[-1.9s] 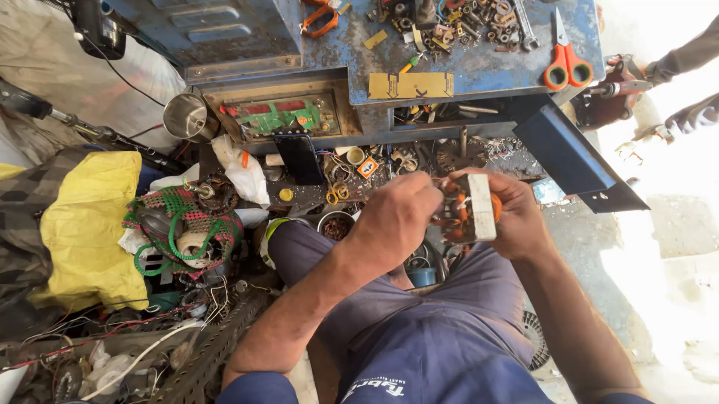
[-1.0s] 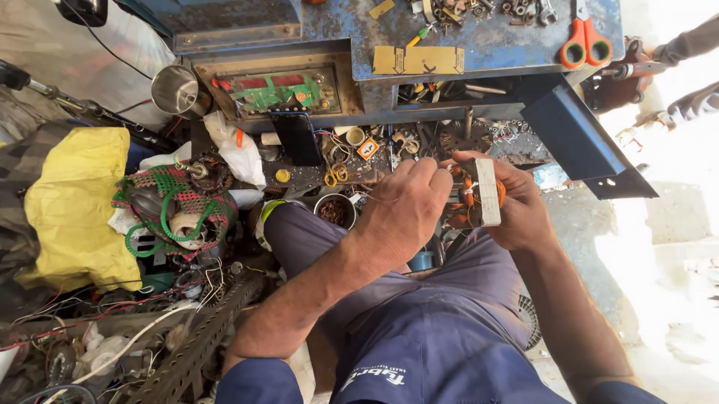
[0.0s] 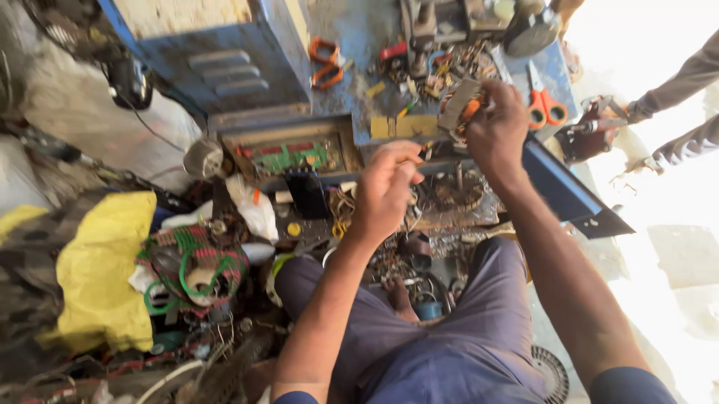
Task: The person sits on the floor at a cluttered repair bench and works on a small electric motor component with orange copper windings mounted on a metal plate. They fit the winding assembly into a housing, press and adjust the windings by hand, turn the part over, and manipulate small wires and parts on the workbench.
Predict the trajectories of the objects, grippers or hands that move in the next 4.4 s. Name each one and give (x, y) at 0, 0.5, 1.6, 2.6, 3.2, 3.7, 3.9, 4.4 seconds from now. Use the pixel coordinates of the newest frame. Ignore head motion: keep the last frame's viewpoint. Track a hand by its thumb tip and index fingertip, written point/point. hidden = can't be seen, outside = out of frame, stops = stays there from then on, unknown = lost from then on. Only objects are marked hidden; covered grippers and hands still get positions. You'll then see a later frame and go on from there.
motor stator with orange copper windings: (463, 110) (473, 83) (489, 90) (497, 80) (494, 95) (521, 97) (527, 96) (531, 91)
small yellow insulation strip: hidden (469, 102) (475, 117) (505, 127) (511, 114) (513, 130) (513, 124) hidden
left hand: (409, 164)/(417, 161) (458, 95)/(461, 92) (474, 101)/(478, 101) (477, 108)/(488, 74) (493, 96)/(488, 89) (518, 101)/(515, 94) (517, 103)/(520, 94) (518, 108)/(530, 86)
right hand: (484, 111)/(482, 84) (482, 97)/(486, 80) (486, 138)/(485, 117) (511, 133)/(517, 125) (516, 122)/(523, 115) (519, 140)/(525, 129) (518, 139)/(527, 126) (512, 144)/(517, 130)

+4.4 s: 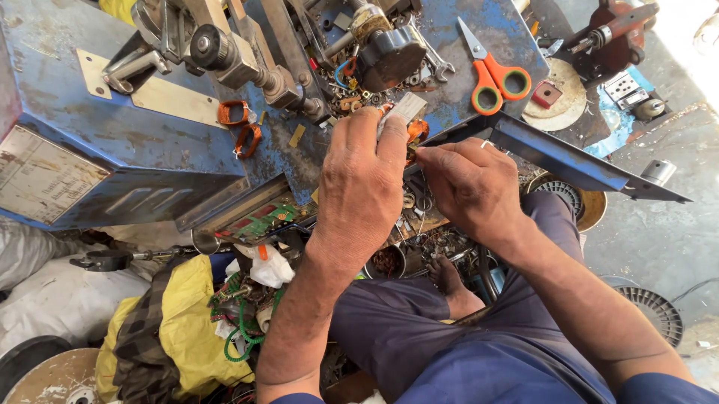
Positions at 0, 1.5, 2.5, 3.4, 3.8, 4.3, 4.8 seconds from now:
small yellow insulation strip: hidden hidden hidden hidden (435, 178) (428, 170) (439, 160)
right hand: (427, 167)/(421, 156) (470, 163)/(461, 160) (413, 178)/(403, 149) (489, 256)/(476, 250) (465, 190)/(469, 180) (444, 160)/(443, 155) (440, 165)/(437, 151)

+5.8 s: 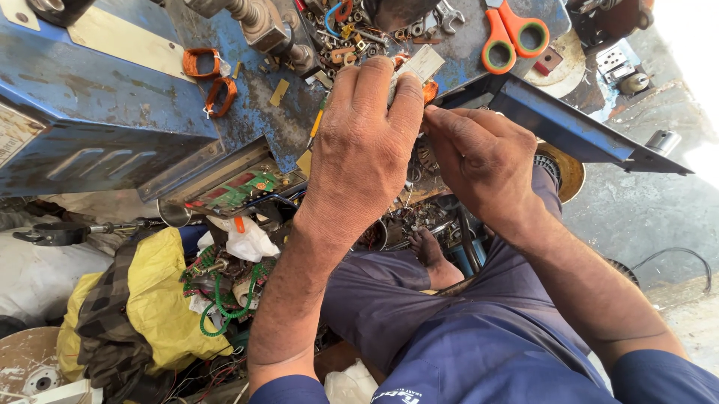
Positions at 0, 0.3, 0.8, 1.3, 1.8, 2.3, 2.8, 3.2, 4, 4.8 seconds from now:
motor stator with orange copper windings: (416, 79) (417, 78) (419, 78) (417, 77) (416, 75) (407, 84) (404, 74) (397, 75) (387, 67) (383, 72)
left hand: (410, 114)/(410, 80) (417, 110)/(412, 76) (414, 111)/(415, 76) (410, 110)/(412, 78) (402, 107)/(412, 75) (397, 107)/(402, 84) (395, 106)/(395, 81) (374, 101)/(364, 79) (383, 114)/(354, 38) (372, 88)/(354, 10)
right hand: (428, 130)/(430, 114) (425, 133)/(426, 117) (420, 136)/(420, 116) (432, 130)/(416, 112) (435, 130)/(434, 120) (436, 139)/(420, 110) (436, 127)/(424, 96) (428, 84)/(420, 37) (427, 72)/(407, 33) (411, 102)/(410, 90)

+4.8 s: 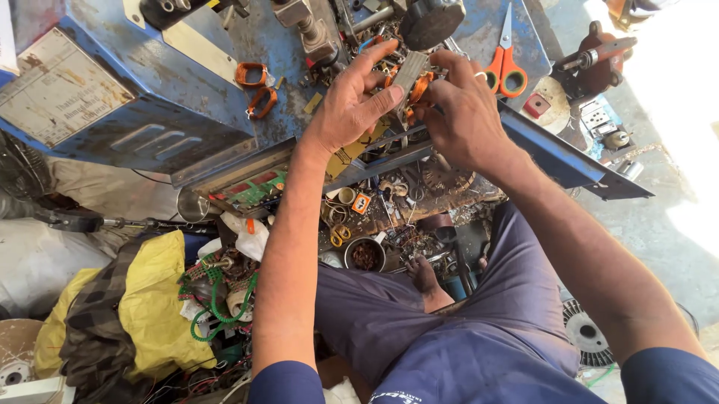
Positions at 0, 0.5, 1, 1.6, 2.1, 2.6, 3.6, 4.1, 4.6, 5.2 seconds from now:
motor stator with orange copper windings: (407, 85) (409, 81) (415, 86) (404, 99) (398, 100) (395, 89) (410, 82) (411, 77) (408, 82) (413, 78)
left hand: (400, 92)/(389, 38) (392, 90)/(373, 45) (391, 118)/(434, 45) (393, 118)/(392, 80) (415, 130)/(374, 70) (390, 114)/(379, 98) (406, 116)/(412, 102) (408, 110)/(409, 98) (401, 105)/(406, 101) (406, 100)/(401, 107)
right hand: (426, 113)/(426, 102) (417, 114)/(420, 105) (421, 108)/(422, 100) (422, 125)/(416, 103) (430, 111)/(431, 99) (430, 102)/(422, 97) (435, 89)/(428, 81) (434, 87)/(430, 84) (430, 95)/(428, 89) (428, 97)/(432, 98)

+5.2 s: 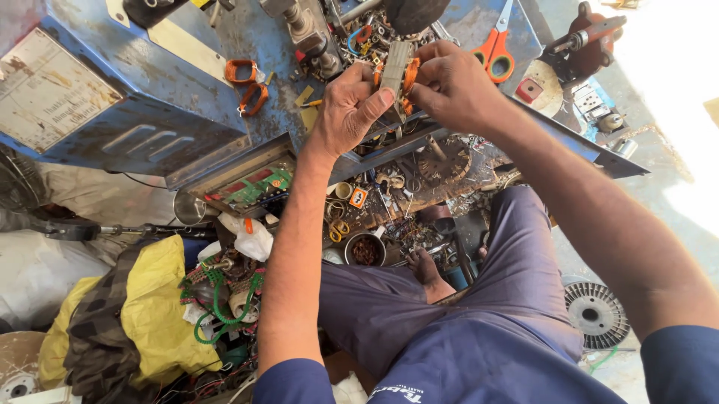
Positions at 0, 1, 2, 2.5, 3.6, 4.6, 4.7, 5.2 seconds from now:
motor stator with orange copper windings: (397, 74) (389, 88) (389, 91) (384, 85) (383, 80) (387, 95) (386, 98) (386, 125)
left hand: (389, 98)/(386, 104) (379, 113)/(378, 118) (387, 133)/(377, 116) (391, 126)/(387, 103) (392, 124)/(384, 107) (399, 130)/(391, 109) (399, 130)/(393, 110) (394, 147)/(388, 118)
right hand: (413, 93)/(417, 93) (409, 110)/(406, 96) (410, 118)/(411, 104) (412, 97)/(412, 93) (406, 99)/(411, 88) (417, 128)/(408, 107) (412, 126)/(409, 103) (411, 124)/(415, 102)

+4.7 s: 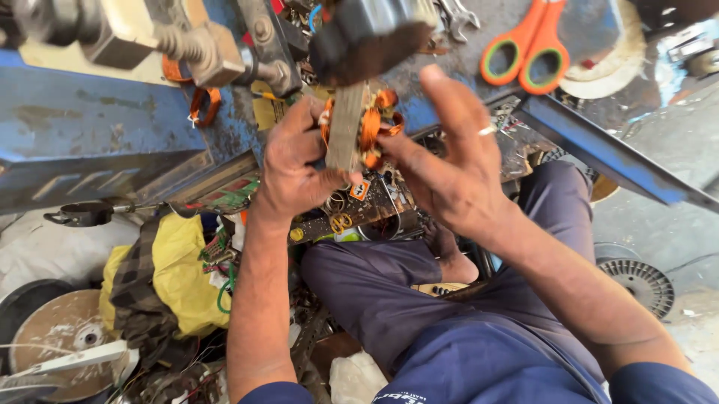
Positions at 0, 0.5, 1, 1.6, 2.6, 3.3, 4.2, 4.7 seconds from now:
motor stator with orange copper windings: (353, 123) (352, 166) (352, 160) (348, 161) (348, 156) (339, 146) (346, 144) (349, 137)
left hand: (365, 181)/(363, 141) (363, 197)/(356, 152) (371, 185)/(346, 128) (366, 181)/(351, 136) (359, 160)/(340, 112) (355, 179)/(320, 117) (364, 190)/(350, 126) (376, 203)/(367, 149)
right hand: (397, 152)/(386, 134) (390, 159)/(391, 138) (392, 160)/(395, 143) (380, 172)/(389, 148) (407, 163)/(395, 144) (387, 166)/(383, 133) (397, 155)/(395, 139) (386, 153)/(395, 137)

